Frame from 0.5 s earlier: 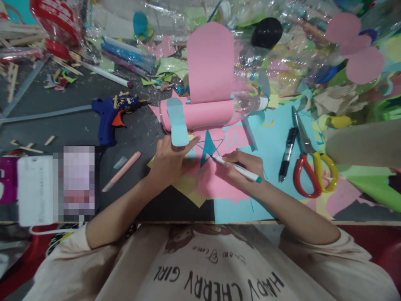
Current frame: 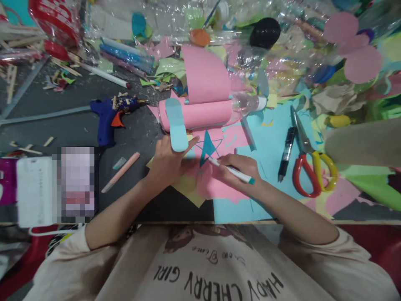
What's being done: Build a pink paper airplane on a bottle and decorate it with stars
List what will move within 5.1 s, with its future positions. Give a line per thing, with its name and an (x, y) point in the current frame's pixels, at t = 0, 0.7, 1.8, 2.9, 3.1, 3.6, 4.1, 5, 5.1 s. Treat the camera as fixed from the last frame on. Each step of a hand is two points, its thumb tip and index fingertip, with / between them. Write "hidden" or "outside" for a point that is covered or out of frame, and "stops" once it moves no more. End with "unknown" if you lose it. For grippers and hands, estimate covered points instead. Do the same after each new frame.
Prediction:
white marker with teal end: (232, 171) (231, 171) (229, 170) (241, 155) (238, 151) stops
left hand: (195, 159)/(196, 139) (196, 158)/(196, 139) (194, 158)/(197, 138) (192, 158)/(196, 138) (194, 158)/(195, 138) (194, 159)/(195, 138) (199, 167)/(204, 164) stops
right hand: (219, 167)/(218, 173) (218, 166)/(218, 172) (218, 165)/(216, 171) (218, 152)/(222, 155) (214, 148)/(223, 153) (213, 150)/(225, 157) (215, 150)/(225, 158) stops

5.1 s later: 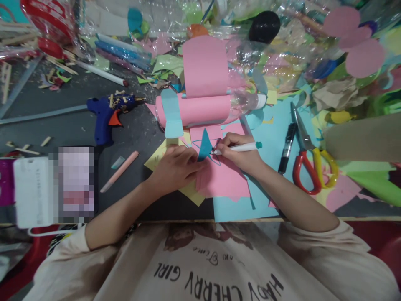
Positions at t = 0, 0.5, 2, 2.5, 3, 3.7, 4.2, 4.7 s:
white marker with teal end: (237, 148) (245, 145) (251, 149) (238, 149) (238, 150) (246, 145) (242, 149) (239, 150)
right hand: (216, 147)/(225, 154) (222, 140)/(234, 152) (227, 137)/(236, 151) (216, 143)/(227, 153) (219, 149)/(231, 157) (227, 137)/(227, 142) (219, 144)/(225, 148) (218, 146)/(229, 153)

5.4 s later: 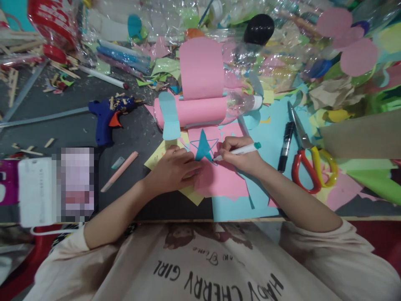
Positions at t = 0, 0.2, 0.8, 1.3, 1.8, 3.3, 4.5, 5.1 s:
white marker with teal end: (237, 151) (238, 152) (238, 147) (237, 149) (241, 149) (238, 147) (244, 145) (237, 142)
right hand: (219, 152)/(232, 157) (219, 152)/(231, 157) (217, 144)/(227, 151) (218, 148)/(232, 154) (221, 148)/(234, 154) (219, 144)/(230, 151) (223, 141)/(235, 150) (216, 137)/(227, 146)

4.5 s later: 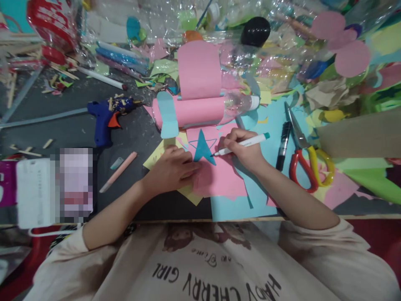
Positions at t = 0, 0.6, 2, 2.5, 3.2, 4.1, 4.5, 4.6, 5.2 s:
right hand: (221, 142)/(233, 150) (214, 138)/(225, 146) (217, 138)/(226, 147) (217, 142)/(225, 149) stops

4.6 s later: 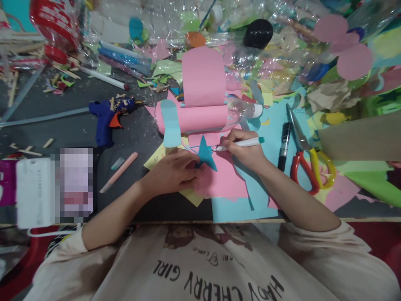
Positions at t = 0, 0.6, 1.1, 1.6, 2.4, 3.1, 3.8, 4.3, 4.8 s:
white marker with teal end: (239, 144) (238, 144) (235, 145) (238, 143) (240, 142) (242, 141) (247, 140) (241, 142) (241, 142)
right hand: (223, 143)/(229, 150) (220, 142)/(229, 150) (216, 143)/(225, 150) (220, 140)/(229, 148) (224, 137)/(233, 147) (226, 137)/(235, 146) (228, 137)/(236, 146) (225, 140)/(235, 148) (225, 139)/(234, 148)

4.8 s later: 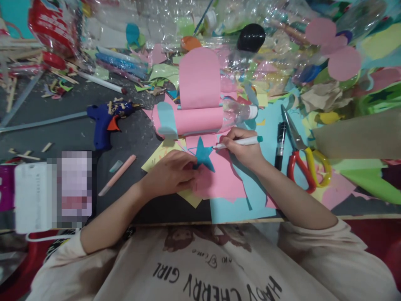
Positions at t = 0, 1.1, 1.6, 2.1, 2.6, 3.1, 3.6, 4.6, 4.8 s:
white marker with teal end: (237, 143) (241, 142) (248, 138) (220, 147) (215, 151) stops
right hand: (222, 140)/(231, 149) (224, 138)/(233, 148) (230, 129)/(236, 140) (203, 146)/(206, 150) (200, 152)/(202, 157) (200, 150)/(203, 154) (200, 151)/(204, 157) (202, 149)/(208, 155) (203, 149)/(207, 156)

